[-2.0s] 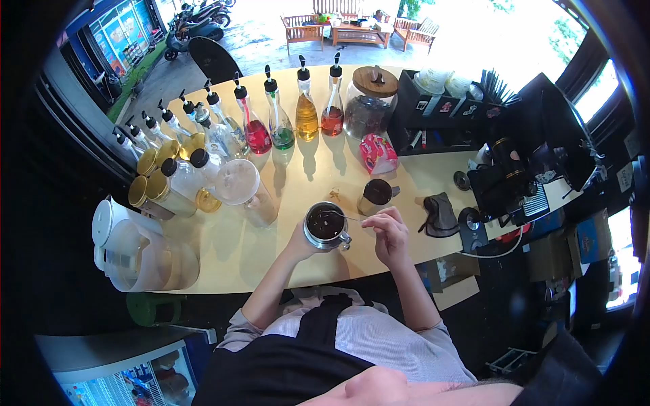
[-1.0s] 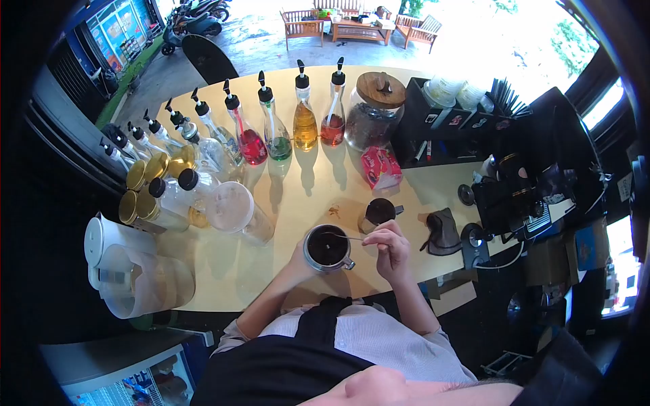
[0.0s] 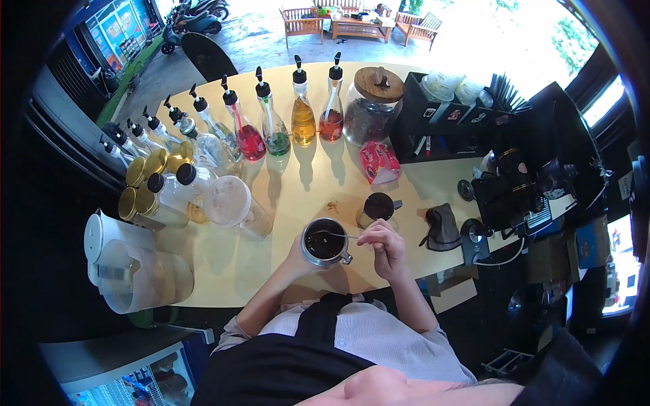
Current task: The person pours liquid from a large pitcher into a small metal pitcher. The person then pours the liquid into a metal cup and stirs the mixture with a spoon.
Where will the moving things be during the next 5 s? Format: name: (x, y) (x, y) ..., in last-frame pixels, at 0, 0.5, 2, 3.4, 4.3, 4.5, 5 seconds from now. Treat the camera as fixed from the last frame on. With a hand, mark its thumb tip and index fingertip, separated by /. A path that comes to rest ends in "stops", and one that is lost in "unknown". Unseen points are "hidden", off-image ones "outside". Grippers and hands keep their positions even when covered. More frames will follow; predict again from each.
metal spoon: (343, 236) (349, 233) (348, 238) (316, 213) stops
right hand: (374, 242)/(366, 238) (376, 239)/(367, 235) (380, 241)/(371, 239) (344, 246)/(344, 236) (399, 204)/(403, 191) (396, 197)/(392, 198) (403, 196)/(399, 209)

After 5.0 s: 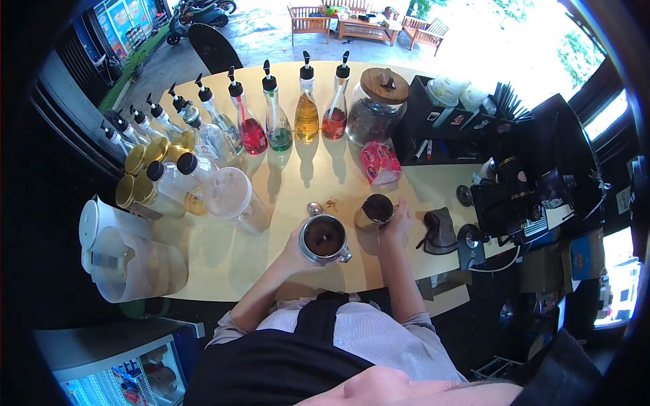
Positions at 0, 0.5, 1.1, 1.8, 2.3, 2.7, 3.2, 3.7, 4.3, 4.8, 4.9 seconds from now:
small metal pitcher: (376, 211) (376, 208) (365, 212) (360, 210) (356, 207) (355, 206) (357, 212) (363, 217) (359, 205) (349, 199) (348, 200)
right hand: (403, 197)/(398, 210) (404, 179)/(402, 200) (389, 175)/(392, 203) (384, 174)/(387, 202) (378, 168)/(378, 196) (376, 167)/(376, 195) (376, 173)/(377, 201) (384, 178)/(383, 204) (381, 166)/(379, 191) (370, 158)/(367, 185) (369, 158)/(367, 186)

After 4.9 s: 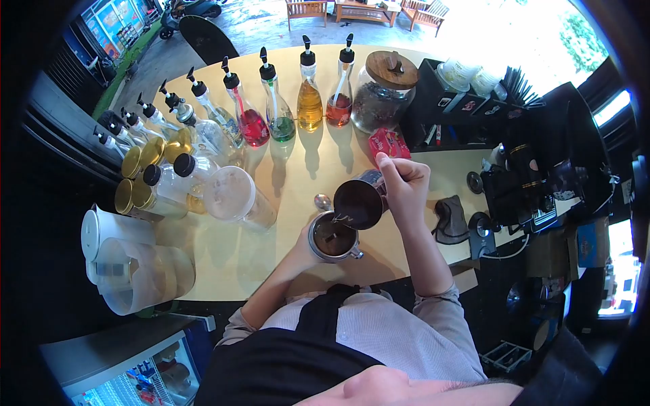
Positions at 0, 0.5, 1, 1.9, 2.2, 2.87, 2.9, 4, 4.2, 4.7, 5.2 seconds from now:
small metal pitcher: (361, 200) (368, 210) (376, 203) (365, 207) (372, 215) (380, 207) (380, 207) (367, 209) (370, 213) (379, 213) (374, 205)
right hand: (382, 152)/(380, 182) (389, 167)/(393, 196) (399, 161)/(398, 189) (383, 165)/(395, 193) (393, 172)/(402, 199) (401, 167)/(407, 195) (400, 167)/(407, 194) (385, 166)/(398, 192) (389, 171)/(400, 196) (398, 172)/(407, 196) (393, 163)/(403, 188)

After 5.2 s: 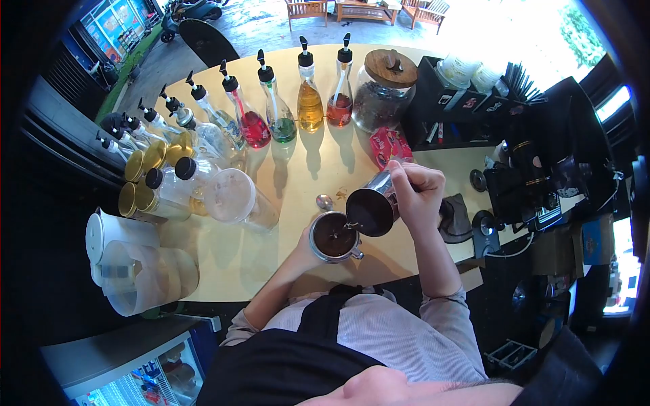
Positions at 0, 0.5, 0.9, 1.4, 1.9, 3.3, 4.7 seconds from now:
small metal pitcher: (373, 205) (371, 210) (379, 206) (366, 198) (356, 211) (357, 201) (370, 209)
right hand: (391, 162)/(402, 187) (389, 167)/(401, 193) (399, 164)/(409, 189) (384, 155)/(395, 181) (370, 168)/(388, 193) (372, 157)/(386, 183) (384, 167)/(398, 192)

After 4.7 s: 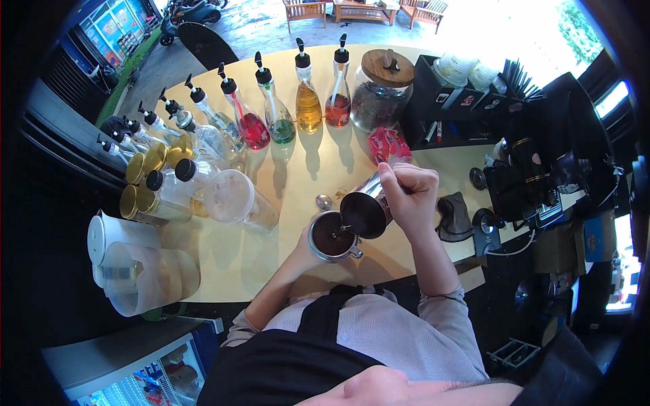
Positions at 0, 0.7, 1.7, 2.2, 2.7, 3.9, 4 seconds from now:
metal spoon: (324, 203) (324, 203) (324, 203) (324, 203) (324, 203) (360, 221) (381, 213)
small metal pitcher: (367, 207) (372, 204) (349, 211) (379, 200) stops
right hand: (380, 166)/(394, 190) (388, 164)/(402, 188) (359, 170)/(380, 192) (402, 172)/(402, 191) (401, 187)/(401, 198) (374, 232)/(375, 227) (400, 219)/(401, 215)

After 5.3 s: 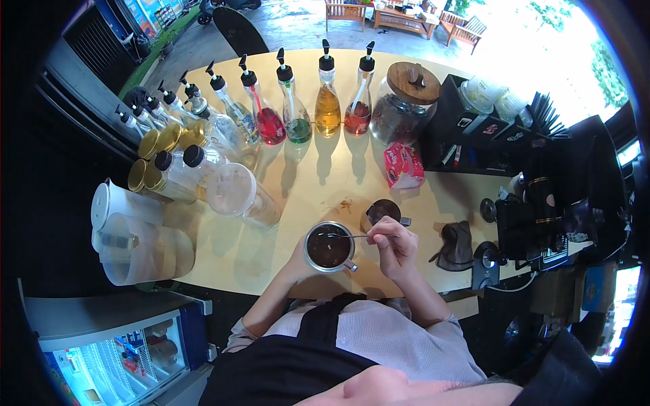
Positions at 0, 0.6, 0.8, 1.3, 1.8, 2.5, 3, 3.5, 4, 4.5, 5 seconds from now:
right hand: (369, 235)/(371, 232) (369, 234)/(370, 233) (368, 234)/(368, 232) (367, 235)/(368, 233) (364, 242)/(366, 237) (365, 253)/(363, 244) (364, 251)/(362, 242) (364, 244)/(366, 238) stops

